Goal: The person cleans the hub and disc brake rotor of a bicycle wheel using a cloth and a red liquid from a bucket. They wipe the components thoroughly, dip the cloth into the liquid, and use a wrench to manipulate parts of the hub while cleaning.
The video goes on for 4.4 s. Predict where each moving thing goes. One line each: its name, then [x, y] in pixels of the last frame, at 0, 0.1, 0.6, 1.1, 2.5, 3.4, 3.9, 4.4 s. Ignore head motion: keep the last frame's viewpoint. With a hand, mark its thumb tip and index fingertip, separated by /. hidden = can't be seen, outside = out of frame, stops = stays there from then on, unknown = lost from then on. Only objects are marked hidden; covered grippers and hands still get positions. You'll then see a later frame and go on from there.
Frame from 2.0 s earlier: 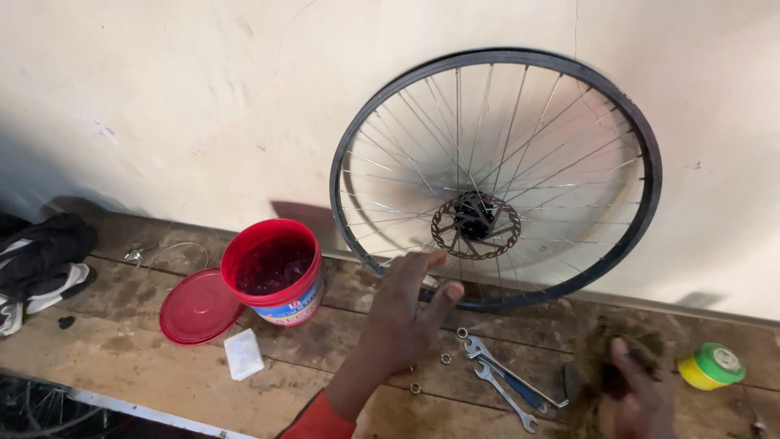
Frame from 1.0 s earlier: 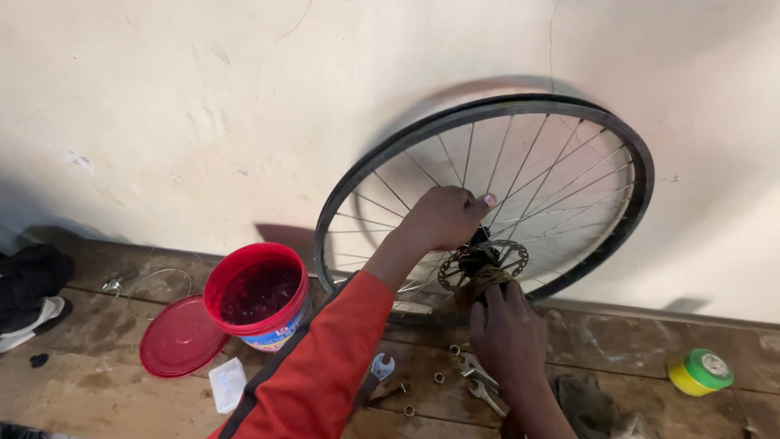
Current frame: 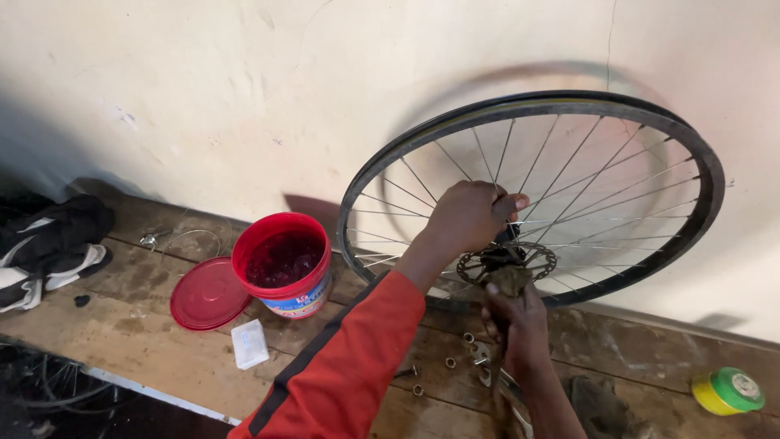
black spoked bicycle wheel with disc rotor: [512, 234] [510, 237] [519, 252] [533, 254] [522, 258] [512, 254] [498, 243] [497, 229]
olive-brown cleaning cloth with a trailing strip: [507, 287] [500, 293] [511, 305] [537, 313] [509, 318] [496, 313] [493, 303] [485, 284]
left hand: [521, 194]/[506, 228] [522, 195]/[506, 228] [531, 221]/[508, 250] [437, 252]/[472, 264] [428, 254]/[441, 275] [496, 249]/[496, 266] [472, 219]/[489, 242] [470, 206]/[487, 230]
right hand: [481, 298]/[493, 291] [484, 302]/[496, 300] [532, 309]/[520, 317] [554, 323]/[542, 330] [495, 337]/[515, 320] [480, 330]/[487, 311] [482, 314]/[491, 305] [472, 302]/[487, 292]

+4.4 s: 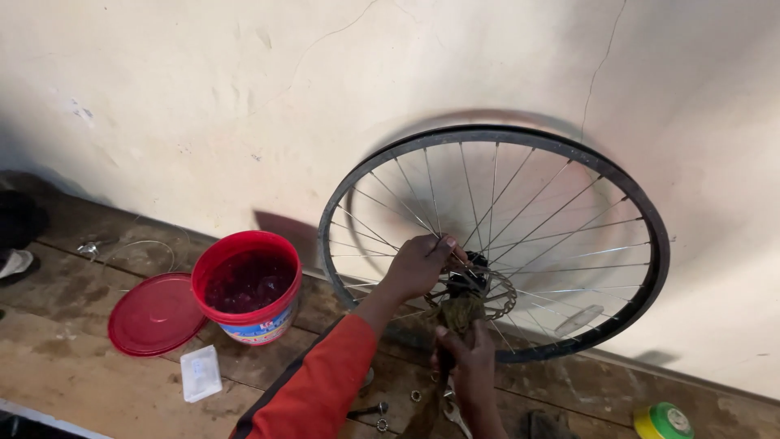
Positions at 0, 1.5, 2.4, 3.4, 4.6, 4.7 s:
olive-brown cleaning cloth with a trailing strip: [458, 316] [473, 318] [466, 294] [471, 298] [482, 295] [475, 303]
left hand: [452, 240]/[466, 264] [463, 244]/[474, 269] [455, 225]/[465, 248] [469, 233]/[470, 255] [465, 230]/[467, 252] [464, 229]/[459, 254]
right hand: [445, 333]/[459, 323] [463, 323]/[471, 318] [458, 301]/[461, 294] [449, 311]/[473, 318] [473, 301]/[476, 296] [490, 303]/[489, 310]

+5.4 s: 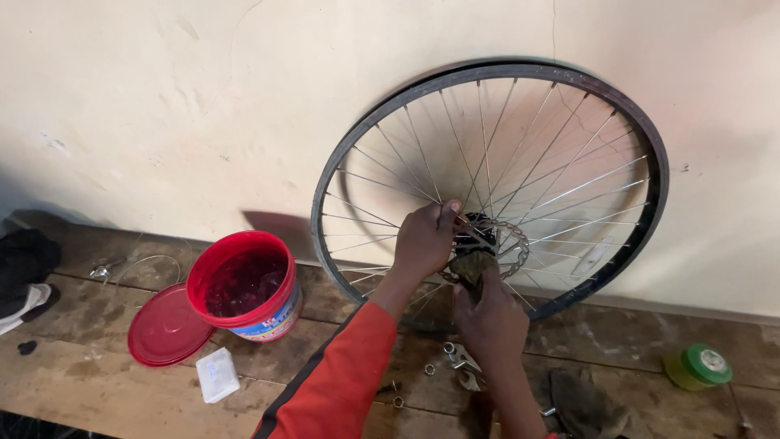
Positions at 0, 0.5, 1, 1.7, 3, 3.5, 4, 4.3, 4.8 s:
olive-brown cleaning cloth with a trailing strip: [473, 270] [479, 271] [470, 286] [470, 293] [467, 278] [467, 308] [462, 358] [456, 368] [461, 390]
left hand: [455, 202]/[454, 227] [455, 202]/[451, 230] [452, 204]/[454, 225] [427, 222]/[450, 235] [448, 294]/[445, 269] [435, 307]/[433, 274] [448, 338]/[450, 342] [444, 347]/[445, 348] [449, 359]/[457, 362]
right hand: [456, 290]/[479, 280] [465, 277]/[476, 261] [476, 281]/[481, 281] [503, 293]/[489, 294] [455, 291]/[484, 270] [491, 299]/[488, 286] [489, 357]/[466, 339] [480, 363]/[473, 359] [494, 366]/[473, 389]

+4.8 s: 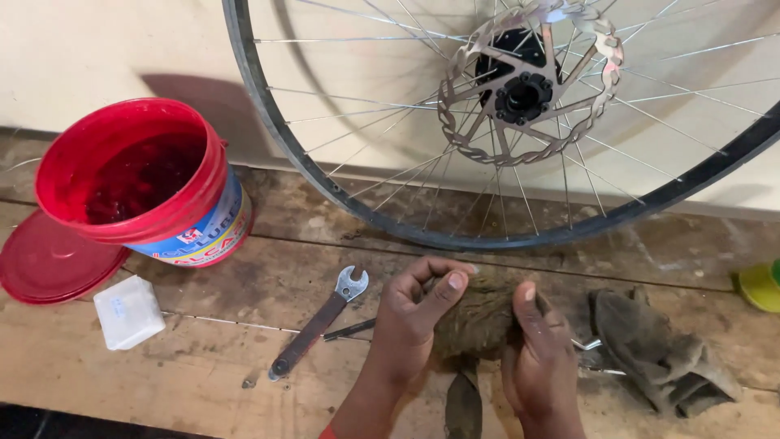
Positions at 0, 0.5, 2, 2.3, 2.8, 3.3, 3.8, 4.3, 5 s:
olive-brown cleaning cloth with a trailing strip: [475, 321] [472, 313] [480, 303] [478, 291] [441, 227] [403, 219] [389, 126] [424, 213] [476, 206]
left hand: [459, 273]/[470, 278] [440, 282]/[451, 255] [467, 267]/[469, 265] [435, 205]/[440, 231] [430, 162]/[464, 175] [384, 172]/[388, 157] [355, 93]/[375, 66] [450, 156]/[457, 158] [474, 158]/[487, 146]
right hand: [527, 284]/[491, 318] [545, 274]/[492, 275] [518, 277]/[479, 259] [497, 263]/[489, 241] [514, 222]/[515, 215] [479, 213]/[465, 228] unknown

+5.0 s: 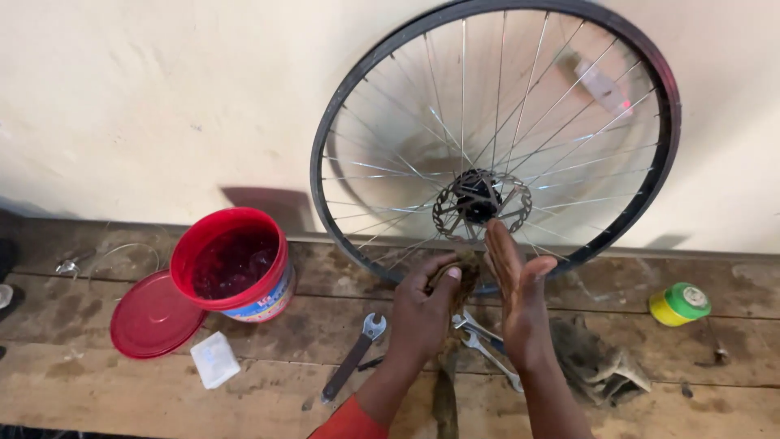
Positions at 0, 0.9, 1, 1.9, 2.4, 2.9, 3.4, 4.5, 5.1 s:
olive-brown cleaning cloth with a trailing strip: [458, 287] [460, 277] [466, 265] [477, 250] [496, 250] [472, 216] [467, 232] [458, 291] [462, 284]
left hand: [455, 266]/[462, 253] [472, 267]/[455, 233] [476, 259]/[456, 224] [498, 253]/[472, 215] [517, 261]/[512, 241] [474, 237]/[474, 212] [466, 236]/[456, 210] [457, 234]/[461, 241] [470, 227]/[470, 228]
right hand: [547, 261]/[494, 216] [596, 259]/[506, 246] [615, 250]/[519, 232] [497, 243]/[495, 238] [509, 251]/[508, 250] [472, 238]/[479, 214] [484, 243]/[485, 212] outside [721, 185]/outside

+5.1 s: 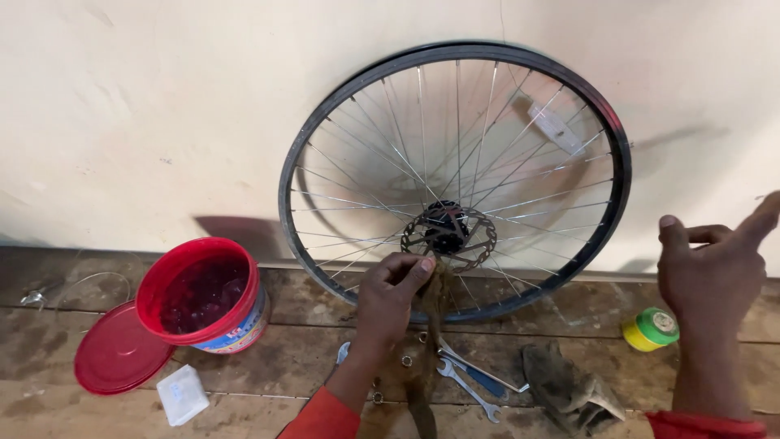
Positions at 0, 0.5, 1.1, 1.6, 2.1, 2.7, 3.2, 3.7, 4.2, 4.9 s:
black spoked bicycle wheel with disc rotor: [447, 217] [447, 217] [447, 217] [447, 217] [447, 217] [447, 217] [448, 217] [448, 220] [451, 218] [431, 214]
olive-brown cleaning cloth with a trailing strip: [423, 320] [421, 304] [444, 322] [444, 344] [453, 346] [421, 332] [418, 335] [410, 333] [391, 334] [389, 299]
left hand: [431, 262]/[432, 263] [408, 255]/[406, 272] [443, 304]/[446, 297] [413, 285]/[415, 287] [445, 287]/[460, 302] [417, 278]/[435, 293] [415, 280]/[433, 293] [410, 279]/[431, 289] [381, 280]/[404, 290] [367, 237]/[381, 244]
right hand: [670, 221]/outside [512, 266]/[516, 251] [477, 293]/[455, 291] [477, 309]/[440, 315] [481, 316]/[451, 324] [622, 257]/[592, 272] [557, 244]/[545, 275] [539, 259]/[537, 280] [584, 255]/[561, 270] [614, 275]/[589, 297]

